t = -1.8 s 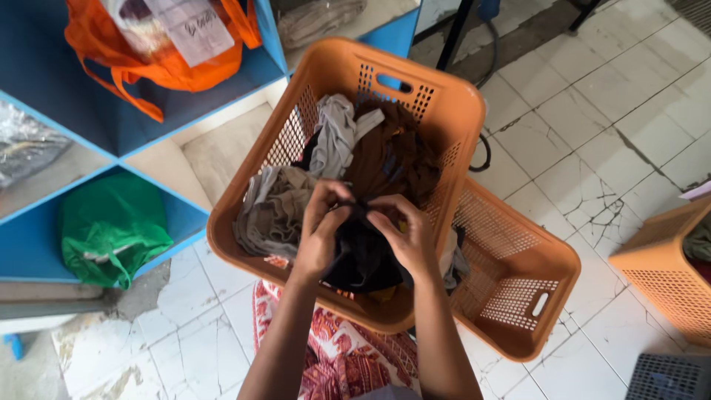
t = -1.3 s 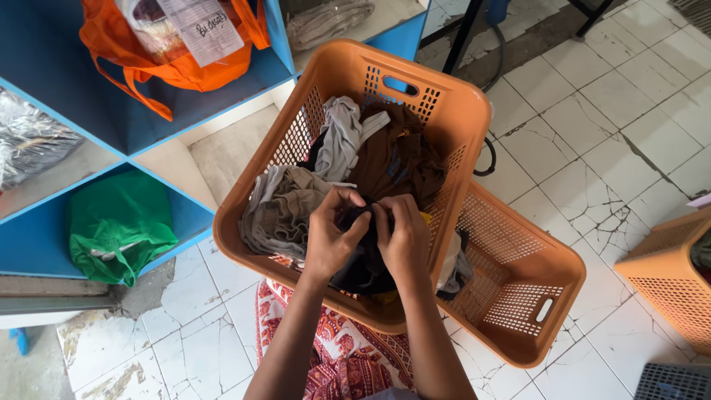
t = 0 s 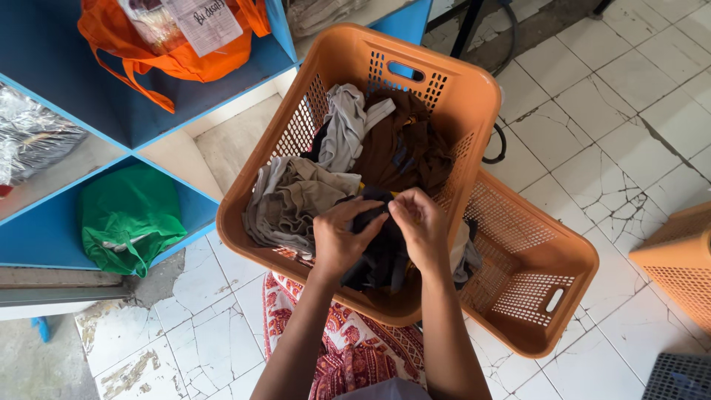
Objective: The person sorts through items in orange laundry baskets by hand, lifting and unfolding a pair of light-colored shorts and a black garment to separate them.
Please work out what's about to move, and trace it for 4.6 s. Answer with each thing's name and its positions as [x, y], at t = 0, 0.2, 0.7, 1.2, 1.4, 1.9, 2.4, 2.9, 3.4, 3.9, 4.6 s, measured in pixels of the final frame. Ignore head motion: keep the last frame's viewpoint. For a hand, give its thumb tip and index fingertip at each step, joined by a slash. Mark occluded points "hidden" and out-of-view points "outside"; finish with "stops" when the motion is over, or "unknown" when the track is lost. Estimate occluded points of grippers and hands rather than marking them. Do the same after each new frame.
black garment: [378, 247] [380, 239] [383, 226] [397, 236] [387, 233] [391, 218] [372, 226] [385, 233] [417, 214] [429, 202] [366, 221]
left hand: [381, 215]/[374, 201] [364, 207]/[363, 201] [376, 221]/[361, 162] [371, 208]/[374, 205] [350, 188]/[368, 185] [350, 196]/[354, 187] [373, 195]/[379, 189] [365, 191]/[367, 174] [382, 212]/[372, 183] [397, 222]/[361, 188] [344, 183]/[357, 177]
right hand: [391, 202]/[392, 208] [394, 200]/[395, 206] [404, 201]/[402, 194] [430, 191]/[441, 186] [424, 194]/[450, 174] [445, 197]/[447, 189] [389, 232]/[403, 197] [416, 212]/[426, 212] [481, 195]/[474, 203] [501, 194]/[493, 192] [377, 265]/[392, 200]

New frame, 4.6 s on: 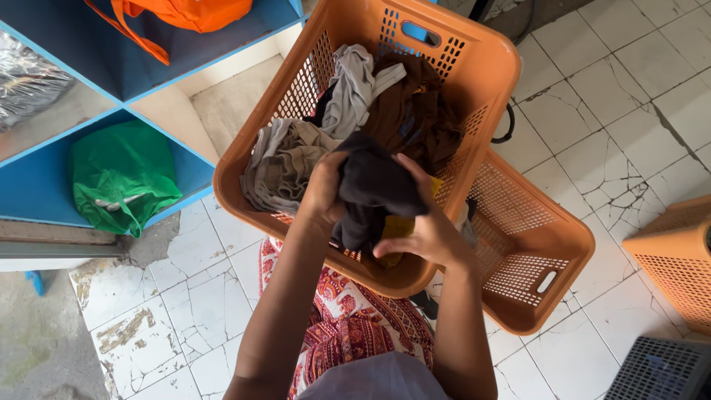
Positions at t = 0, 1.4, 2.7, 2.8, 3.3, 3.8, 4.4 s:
black garment: [372, 191] [377, 187] [381, 169] [381, 161] [366, 159] [355, 165] [352, 167]
left hand: [352, 150]/[366, 144] [342, 162]/[334, 147] [313, 136]/[321, 118] [315, 119]/[324, 107] [348, 106]/[369, 99] [352, 112]/[358, 91] [349, 130]/[349, 93]
right hand: [382, 237]/[402, 170] [424, 180]/[426, 187] [468, 134]/[476, 127] [477, 134]/[484, 129] [412, 147]/[404, 141] [382, 176]/[376, 153] [370, 170]/[359, 182]

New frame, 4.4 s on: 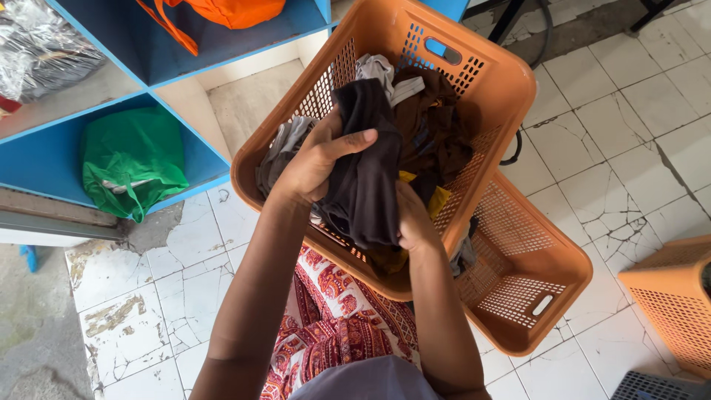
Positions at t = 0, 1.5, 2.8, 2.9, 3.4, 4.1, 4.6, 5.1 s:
black garment: [367, 172] [397, 210] [356, 203] [349, 196] [352, 181] [401, 157] [403, 152] [382, 175]
left hand: [371, 136]/[371, 102] [416, 183]/[404, 152] [325, 171]/[342, 169] [331, 166]/[349, 169] [340, 158]/[345, 122] [314, 131]/[330, 133] [329, 156]/[323, 150] [341, 134]/[360, 134]
right hand: [382, 177]/[369, 188] [431, 191]/[437, 168] [389, 207]/[407, 147] [365, 215]/[376, 164] [368, 195]/[372, 175] [495, 80]/[477, 86] [494, 81]/[475, 82] [411, 166]/[429, 143]

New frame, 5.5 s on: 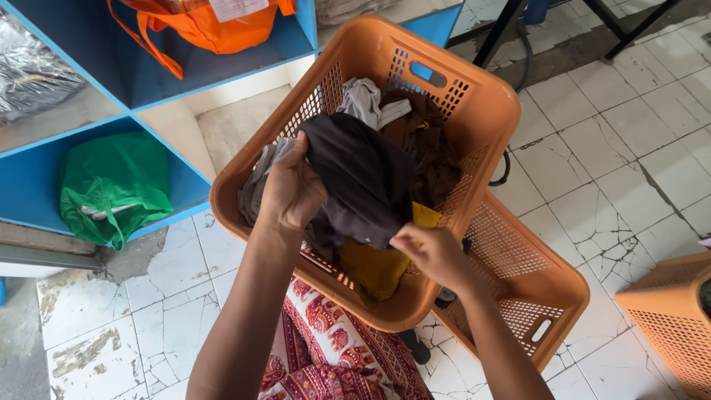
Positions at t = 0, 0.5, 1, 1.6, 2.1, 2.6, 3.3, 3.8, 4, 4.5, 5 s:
black garment: [358, 180] [360, 198] [423, 196] [396, 235] [371, 207] [400, 223] [361, 222] [357, 205] [377, 207] [406, 221] [362, 206]
left hand: [299, 134]/[320, 128] [295, 148]/[317, 141] [304, 197]/[308, 190] [355, 182]/[370, 188] [319, 168]/[349, 165] [318, 172]/[318, 166] [337, 151]/[343, 154] [308, 133]/[322, 146] [309, 134]/[321, 145] [366, 185]/[363, 172] [349, 157]/[350, 156]
right hand: [394, 234]/[396, 236] [418, 201]/[411, 195] [529, 182]/[502, 160] [447, 176]/[438, 173] [408, 213]/[424, 189] [472, 199]/[477, 198] [390, 222]/[403, 189] [403, 204]/[404, 194] [461, 184]/[442, 177] [482, 162]/[463, 158] [386, 196]/[397, 195]

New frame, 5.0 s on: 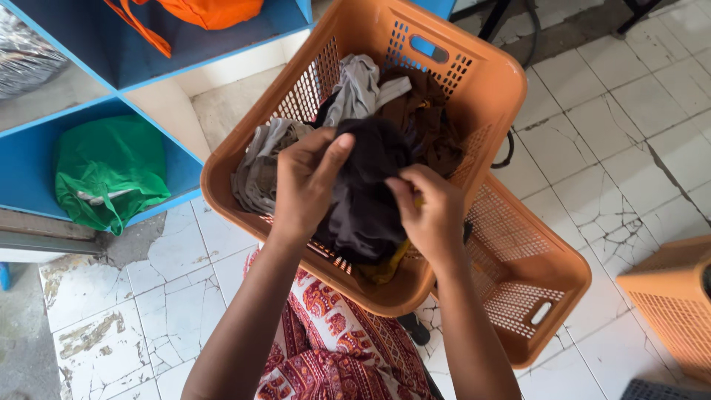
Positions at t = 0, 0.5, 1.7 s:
black garment: [364, 191] [427, 182] [458, 150]
left hand: [352, 138]/[352, 138] [364, 185]/[369, 158] [373, 196]/[364, 197]
right hand: [390, 181]/[402, 179] [562, 111]/[546, 121] [585, 77]/[599, 68]

